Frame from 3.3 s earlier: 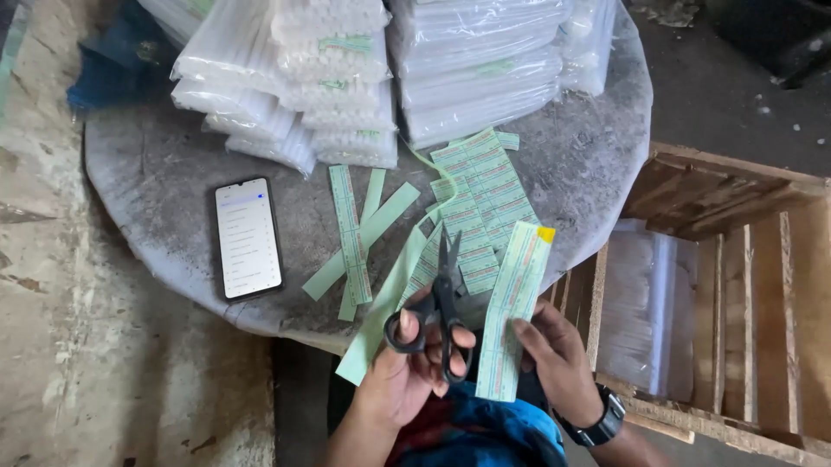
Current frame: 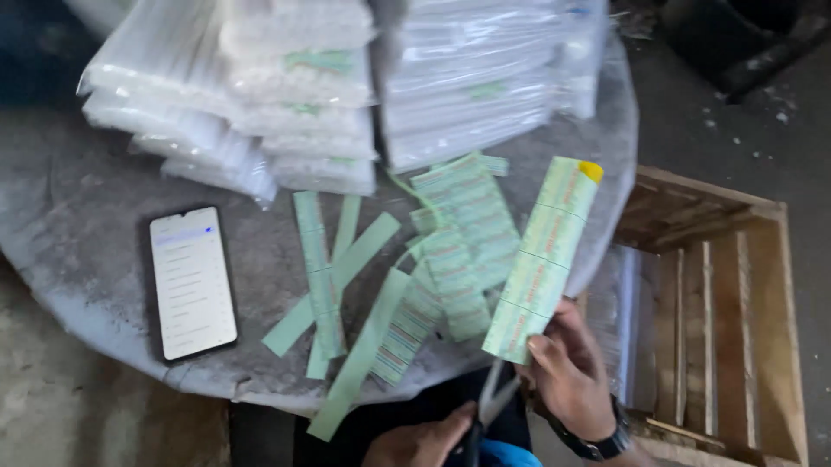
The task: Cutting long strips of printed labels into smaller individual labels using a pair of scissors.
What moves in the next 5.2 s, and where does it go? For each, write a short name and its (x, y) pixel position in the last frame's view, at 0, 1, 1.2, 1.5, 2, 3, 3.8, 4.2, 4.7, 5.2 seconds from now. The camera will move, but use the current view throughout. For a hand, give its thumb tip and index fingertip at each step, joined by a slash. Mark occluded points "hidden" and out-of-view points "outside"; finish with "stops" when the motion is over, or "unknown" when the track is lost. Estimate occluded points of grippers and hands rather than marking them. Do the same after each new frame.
black-handled scissors: (479, 420) (507, 417) (510, 422) (508, 424) (513, 422) (502, 411) (500, 431) (503, 432) (500, 431) (508, 432)
long green label strip with yellow tip: (544, 259) (591, 279) (582, 278) (579, 279) (574, 282) (549, 298) (537, 316) (545, 318) (529, 321) (538, 345)
left hand: (463, 443)/(473, 404) (508, 456)/(507, 388) (522, 463)/(503, 392) (520, 461)/(500, 393) (504, 458)/(511, 407) (501, 459)/(493, 397) (508, 456)/(507, 413) (510, 462)/(504, 401) (505, 459)/(492, 400) (497, 433)/(509, 420)
right hand: (535, 336)/(532, 309) (577, 377)/(561, 328) (568, 375)/(558, 324) (564, 375)/(555, 321) (564, 372)/(552, 320) (543, 373)/(534, 316) (551, 377)/(536, 325) (557, 379)/(542, 327) (537, 378)/(527, 332) (541, 373)/(533, 327)

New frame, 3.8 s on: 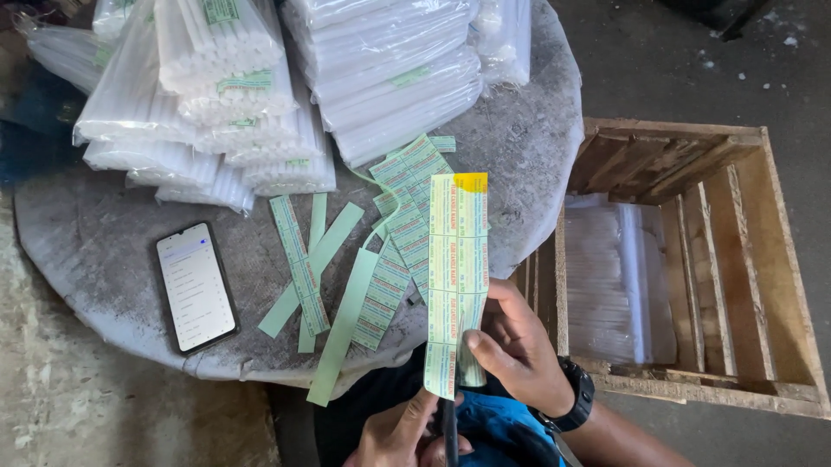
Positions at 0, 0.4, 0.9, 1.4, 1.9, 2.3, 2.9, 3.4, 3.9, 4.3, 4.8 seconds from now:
long green label strip with yellow tip: (457, 279) (464, 279) (456, 284) (473, 306) (469, 309) (478, 312) (474, 319) (469, 320) (480, 323) (478, 323) (474, 328)
long narrow green label strip: hidden hidden hidden hidden (441, 344) (446, 348) (442, 357) (437, 362) (438, 371) stops
left hand: (459, 423)/(458, 382) (461, 428)/(449, 370) (457, 426)/(438, 369) (444, 401)/(462, 388) (432, 385)/(460, 398) (452, 425)/(458, 394) (466, 444)/(446, 367) (460, 434)/(436, 362) (454, 429)/(464, 399) (462, 424)/(460, 374) (466, 430)/(451, 365)
right hand: (471, 335)/(459, 289) (475, 336)/(461, 289) (463, 339)/(452, 296) (470, 335)/(463, 292) (465, 339)/(458, 293) (467, 330)/(463, 296) (464, 338)/(457, 293) (455, 345)/(446, 302) (474, 327)/(465, 293) (473, 326)/(462, 287) (469, 329)/(458, 294)

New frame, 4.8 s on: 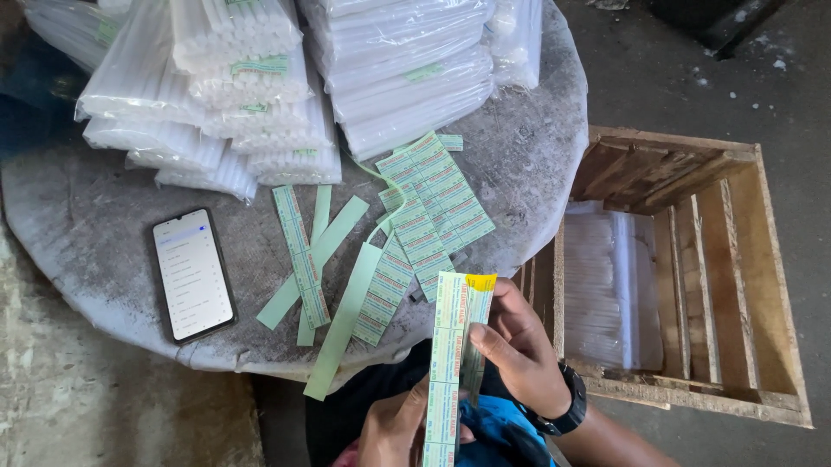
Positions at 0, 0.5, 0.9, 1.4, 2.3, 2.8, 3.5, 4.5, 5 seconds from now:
black-handled scissors: hidden hidden hidden (387, 261) (489, 402) (451, 391) (451, 347) (448, 399) (444, 405)
long green label strip with yellow tip: (475, 327) (473, 327) (468, 327) (408, 231) (421, 228) stops
long narrow green label strip: (444, 372) (440, 379) (437, 379) (360, 276) (330, 289) stops
wide green label sheet: (439, 192) (439, 192) (439, 192) (439, 192) (439, 192) (439, 192) (442, 192) (512, 281) (520, 270)
left hand: (467, 428)/(453, 363) (458, 414)/(452, 351) (457, 399)/(453, 350) (400, 282)/(393, 282) (485, 449)/(492, 394) (454, 430)/(451, 374) (452, 386)/(450, 339) (426, 405)/(443, 400) (432, 393)/(417, 430)
right hand: (475, 327)/(464, 292) (471, 330)/(461, 297) (464, 330)/(455, 296) (408, 223)/(410, 193) (493, 380)/(492, 386) (531, 219)/(524, 211) (455, 161)/(463, 162) (555, 324)/(514, 293) (524, 296)/(512, 266)

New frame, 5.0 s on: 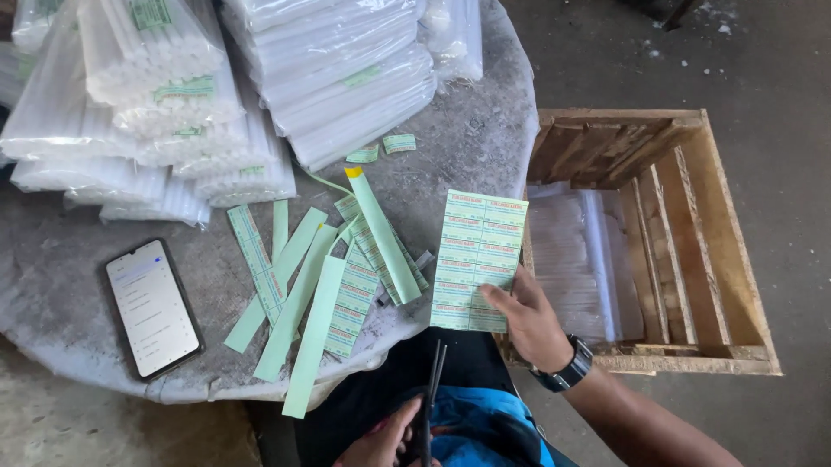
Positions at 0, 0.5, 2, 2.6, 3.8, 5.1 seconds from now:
black-handled scissors: (428, 402) (440, 381) (436, 376) (435, 377) (433, 384) (428, 397)
wide green label sheet: (478, 261) (458, 262) (446, 274) (446, 274) (440, 281) (430, 304)
left hand: (414, 392)/(405, 431) (447, 430)/(431, 368) (447, 427)/(426, 364) (445, 431)/(423, 367) (439, 418)/(422, 365) (431, 413)/(426, 391)
right hand: (483, 286)/(470, 258) (461, 294)/(455, 254) (453, 305)/(452, 259) (449, 309)/(447, 261) (446, 315)/(444, 267) (442, 331)/(429, 294)

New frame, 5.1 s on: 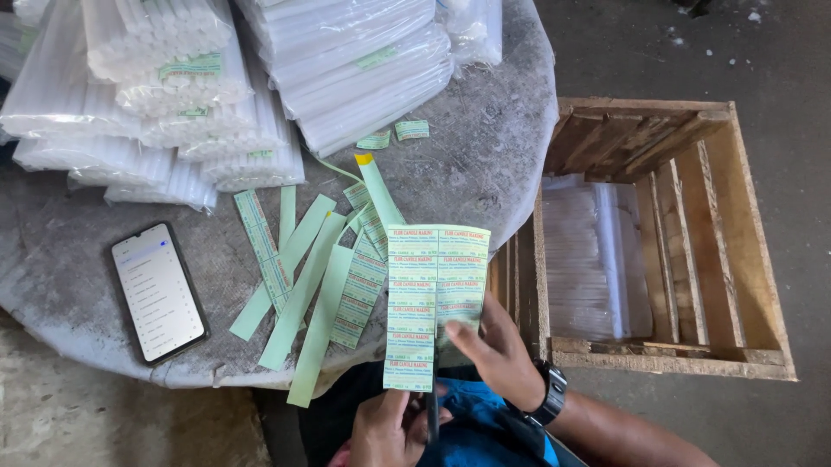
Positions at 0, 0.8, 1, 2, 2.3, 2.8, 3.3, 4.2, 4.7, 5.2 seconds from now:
black-handled scissors: (434, 389) (438, 388) (438, 395) hidden hidden hidden (421, 332) (414, 390) (266, 238) (273, 237)
wide green label sheet: (441, 298) (446, 308) (455, 308) (466, 318) (466, 316) (460, 328) (453, 324) (461, 319) (456, 323) (453, 324)
short green printed label strip: hidden hidden hidden (416, 358) (416, 355) (412, 375) (391, 343) (344, 303) (344, 303) (356, 290)
left hand: (436, 406)/(431, 383) (436, 408)/(435, 389) (431, 409)/(439, 389) (448, 416)/(451, 405) (439, 408)/(450, 405) (443, 416)/(446, 401) (378, 362)/(420, 361) (411, 454)/(421, 377) (270, 277)/(248, 260) (340, 322)/(309, 294)
right hand: (451, 325)/(439, 286) (455, 315)/(436, 294) (453, 319)/(436, 288) (452, 322)/(432, 301) (450, 330)/(432, 300) (448, 336)/(423, 321) (446, 320)/(431, 286) (465, 304)/(445, 288) (452, 307)/(437, 282) (456, 308)/(436, 287)

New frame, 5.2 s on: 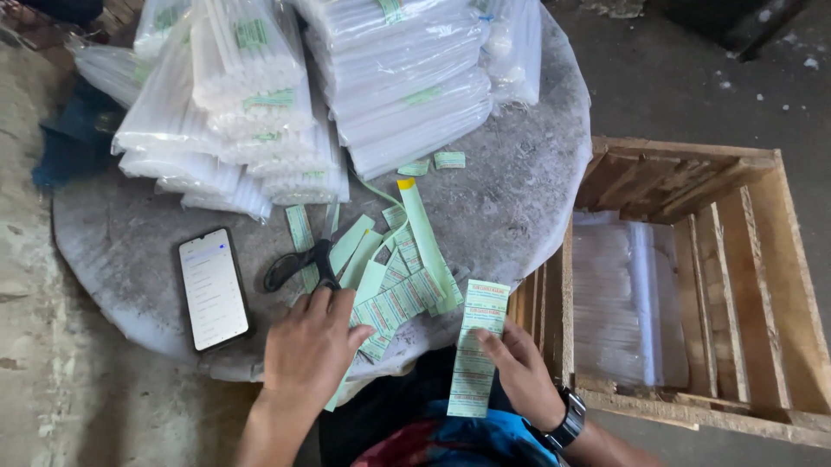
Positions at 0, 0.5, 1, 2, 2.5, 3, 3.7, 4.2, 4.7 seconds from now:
wide green label sheet: (479, 348) (474, 351) (486, 364) (468, 394) (454, 419) (481, 408) (475, 414) (471, 427) (479, 438)
short green printed label strip: (390, 306) (390, 306) (491, 345) (470, 347) (464, 354) (496, 339) (488, 346) (476, 352) (474, 373)
short label strip with yellow corner: (395, 272) (395, 272) (395, 272) (374, 286) (432, 331) (491, 335) (482, 337) (472, 343) (471, 364)
short green printed label strip: (409, 249) (409, 249) (409, 249) (409, 249) (409, 249) (409, 249) (392, 252) (417, 255) (467, 369)
left hand: (371, 335)/(346, 306) (360, 339)/(355, 316) (402, 338)/(385, 314) (342, 313)/(340, 321) (439, 367)/(420, 377) (365, 347)/(356, 321) (363, 291)/(375, 273) (391, 293)/(390, 292) (441, 434)/(427, 391)
right hand: (483, 332)/(465, 310) (502, 327)/(460, 324) (487, 327)/(476, 328) (476, 327)/(458, 311) (488, 327)/(446, 306) (486, 323)/(463, 323) (479, 330)/(451, 332) (486, 323)/(445, 333) (467, 340)/(440, 346)

